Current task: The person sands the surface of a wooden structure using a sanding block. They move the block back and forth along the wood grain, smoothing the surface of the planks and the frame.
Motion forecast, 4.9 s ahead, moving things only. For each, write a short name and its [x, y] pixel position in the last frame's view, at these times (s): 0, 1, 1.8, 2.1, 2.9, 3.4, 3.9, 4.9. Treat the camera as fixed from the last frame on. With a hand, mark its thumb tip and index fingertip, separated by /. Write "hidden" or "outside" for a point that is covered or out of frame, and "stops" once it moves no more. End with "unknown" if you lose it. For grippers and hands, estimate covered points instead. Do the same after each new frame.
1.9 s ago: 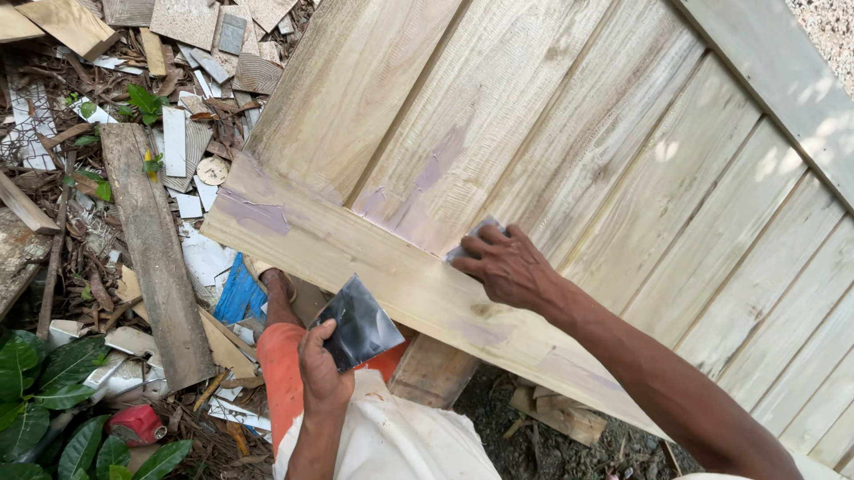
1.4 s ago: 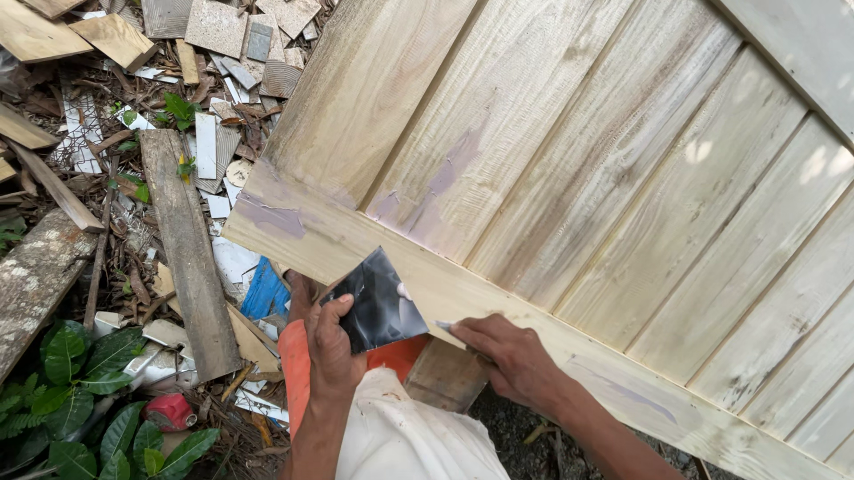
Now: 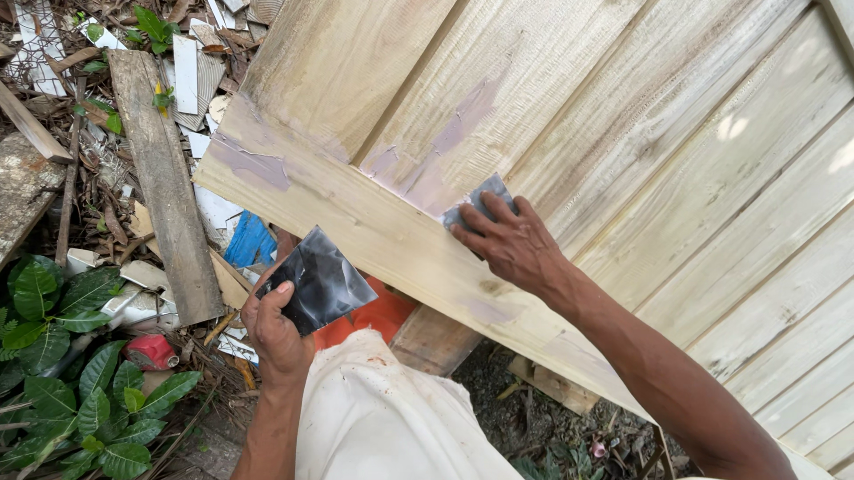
large dark metal putty scraper: [318, 281] [317, 292] [343, 289] [418, 303] [426, 407] [430, 436] [311, 301] [344, 312]
small gray metal putty scraper: [479, 205] [493, 212] [493, 222] [500, 313] outside [478, 427] [420, 389] [361, 374]
left hand: [286, 291]/[302, 264] [281, 293]/[293, 279] [315, 293]/[312, 256] [396, 296]/[407, 278] [399, 390]/[402, 386] [428, 407]/[450, 388] [288, 298]/[309, 273] [323, 314]/[350, 291]
right hand: [478, 243]/[452, 228] [507, 251]/[469, 237] [496, 253]/[467, 240] [511, 332]/[510, 304] outside [501, 407]/[487, 391] [442, 366]/[431, 355] [375, 375]/[382, 365]

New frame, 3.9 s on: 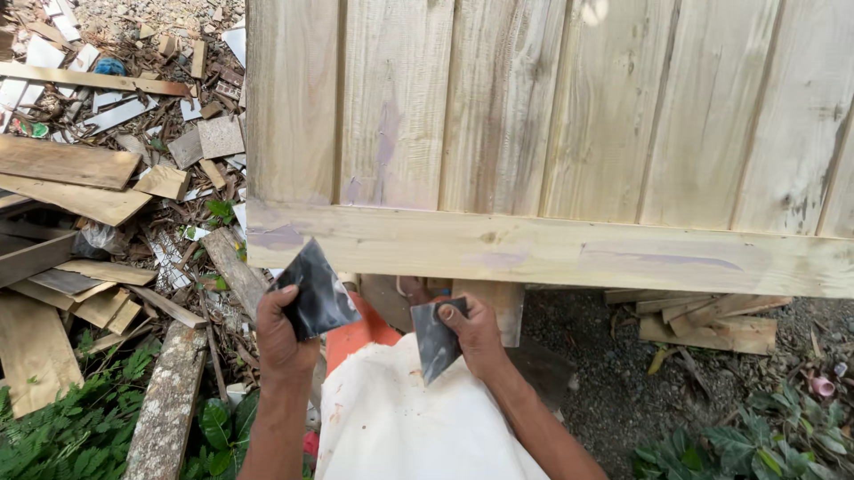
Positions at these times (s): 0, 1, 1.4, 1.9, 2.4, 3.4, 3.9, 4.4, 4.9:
large dark metal putty scraper: [315, 291] [342, 291] [340, 333] [277, 302] [274, 308] [303, 302] [324, 309] [327, 316] [320, 301]
small gray metal putty scraper: [438, 336] [376, 333] [417, 338] [417, 237] [410, 235] [510, 247] [510, 245] [501, 248] [507, 253]
left hand: [296, 293]/[306, 273] [325, 295]/[342, 276] [326, 330]/[344, 314] [253, 295]/[265, 290] [251, 300]/[263, 294] [281, 293]/[290, 292] [302, 303]/[311, 300] [304, 308]/[315, 303] [296, 292]/[300, 289]
right hand: [442, 307]/[440, 310] [385, 328]/[391, 323] [417, 340]/[425, 336] [411, 257]/[400, 235] [404, 252]/[390, 229] [513, 269]/[495, 241] [509, 272]/[493, 241] [498, 273]/[483, 248] [507, 282]/[490, 254]

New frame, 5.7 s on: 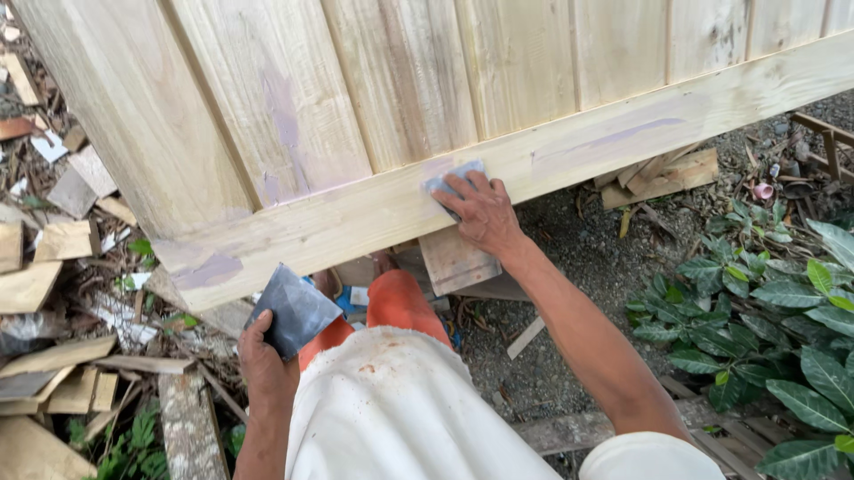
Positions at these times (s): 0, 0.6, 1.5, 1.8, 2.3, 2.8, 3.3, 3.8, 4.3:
large dark metal putty scraper: [294, 311] [293, 320] [323, 314] [400, 268] [458, 249] [448, 263] [494, 220] [482, 191] [439, 249]
small gray metal putty scraper: [455, 181] [464, 192] [444, 179] [443, 262] [535, 169] [510, 204] [578, 212] [550, 216] [535, 150]
left hand: [262, 311]/[273, 304] [262, 316]/[268, 312] [302, 310]/[311, 300] [385, 270]/[387, 264] [443, 250]/[439, 236] [434, 262]/[433, 260] [483, 210]/[483, 196] [472, 196]/[469, 178] [423, 253]/[419, 232]
right hand: [466, 213]/[437, 191] [467, 218]/[444, 199] [447, 187]/[442, 164] [444, 274]/[440, 246] [550, 190]/[539, 164] [525, 222]/[509, 198] [598, 238]/[571, 217] [577, 237]/[543, 224] [544, 170]/[522, 149]

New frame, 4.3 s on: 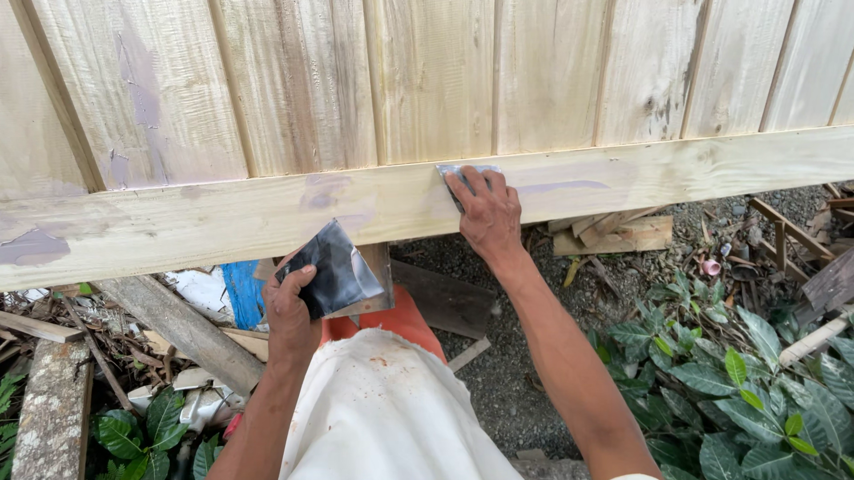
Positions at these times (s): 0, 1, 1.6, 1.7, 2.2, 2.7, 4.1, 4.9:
large dark metal putty scraper: [332, 269] [328, 284] [401, 255] [425, 252] [538, 235] [475, 212] [450, 243] [617, 188]
small gray metal putty scraper: [466, 177] [458, 177] [457, 302] [490, 286] [592, 242] [589, 203] [585, 190] [681, 202]
left hand: [309, 270]/[314, 246] [306, 282]/[313, 267] [383, 244]/[389, 234] [409, 239]/[418, 222] [534, 222]/[536, 210] [457, 220]/[454, 199] [434, 242]/[434, 229] [613, 181]/[613, 170]
right hand: [473, 201]/[452, 174] [469, 202]/[458, 170] [465, 315]/[460, 287] [503, 310]/[498, 281] [607, 271]/[592, 242] [588, 222]/[575, 204] [592, 208]/[585, 182] [689, 230]/[683, 197]

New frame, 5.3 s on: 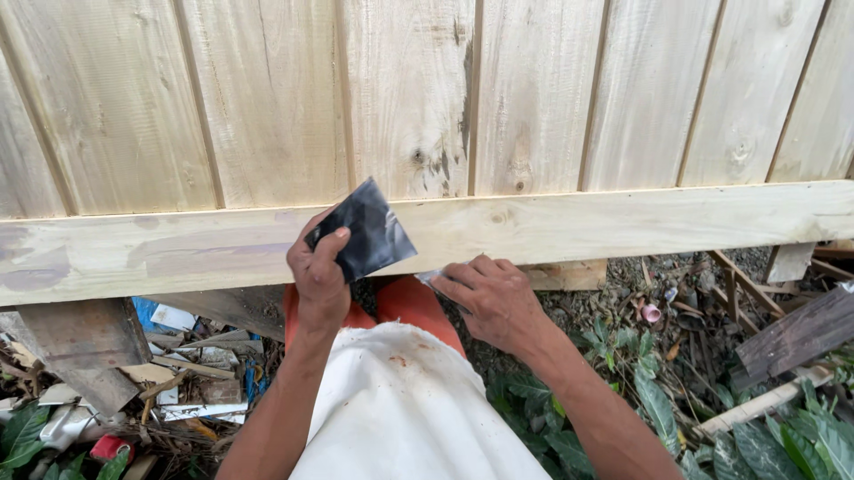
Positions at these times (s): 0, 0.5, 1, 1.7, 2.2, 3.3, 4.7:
large dark metal putty scraper: [364, 232] [324, 258] [325, 251] [362, 213] [375, 219] [325, 280] [375, 259]
small gray metal putty scraper: [432, 277] [433, 153] [425, 166] [442, 233] [417, 247] [422, 150] [446, 288]
left hand: [341, 233]/[348, 210] [300, 263]/[306, 244] [302, 254]/[313, 236] [338, 212]/[350, 199] [361, 234]/[373, 207] [301, 286]/[314, 264] [362, 269]/[364, 244]
right hand: [466, 302]/[436, 276] [434, 176]/[413, 155] [433, 190]/[407, 172] [441, 240]/[434, 217] [425, 240]/[423, 223] [434, 177]/[407, 167] [448, 293]/[446, 270]

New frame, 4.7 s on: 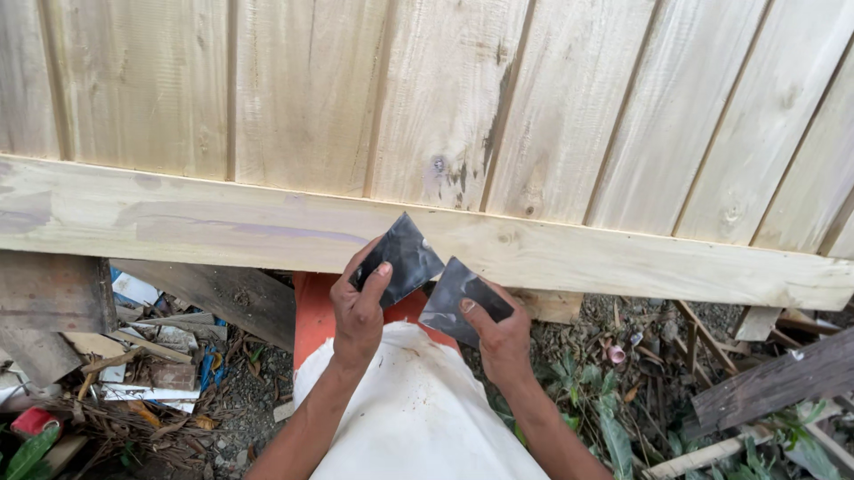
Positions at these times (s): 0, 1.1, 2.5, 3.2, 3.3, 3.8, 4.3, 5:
large dark metal putty scraper: [399, 260] [345, 284] [338, 292] [456, 270] [471, 276] [465, 291] [426, 279] [440, 274]
small gray metal putty scraper: [462, 301] [460, 232] [432, 251] [499, 326] [501, 326] [557, 267] [563, 239] [608, 254]
left hand: [385, 268]/[390, 244] [334, 283]/[343, 265] [324, 280]/[334, 262] [447, 268]/[448, 249] [463, 277]/[466, 257] [459, 286]/[460, 275] [414, 273]/[415, 263] [425, 267]/[429, 257]
right hand: [464, 306]/[463, 283] [450, 251]/[440, 226] [439, 273]/[431, 238] [501, 329]/[501, 305] [508, 321]/[509, 298] [563, 298]/[560, 265] [549, 258]/[544, 232] [608, 280]/[604, 248]

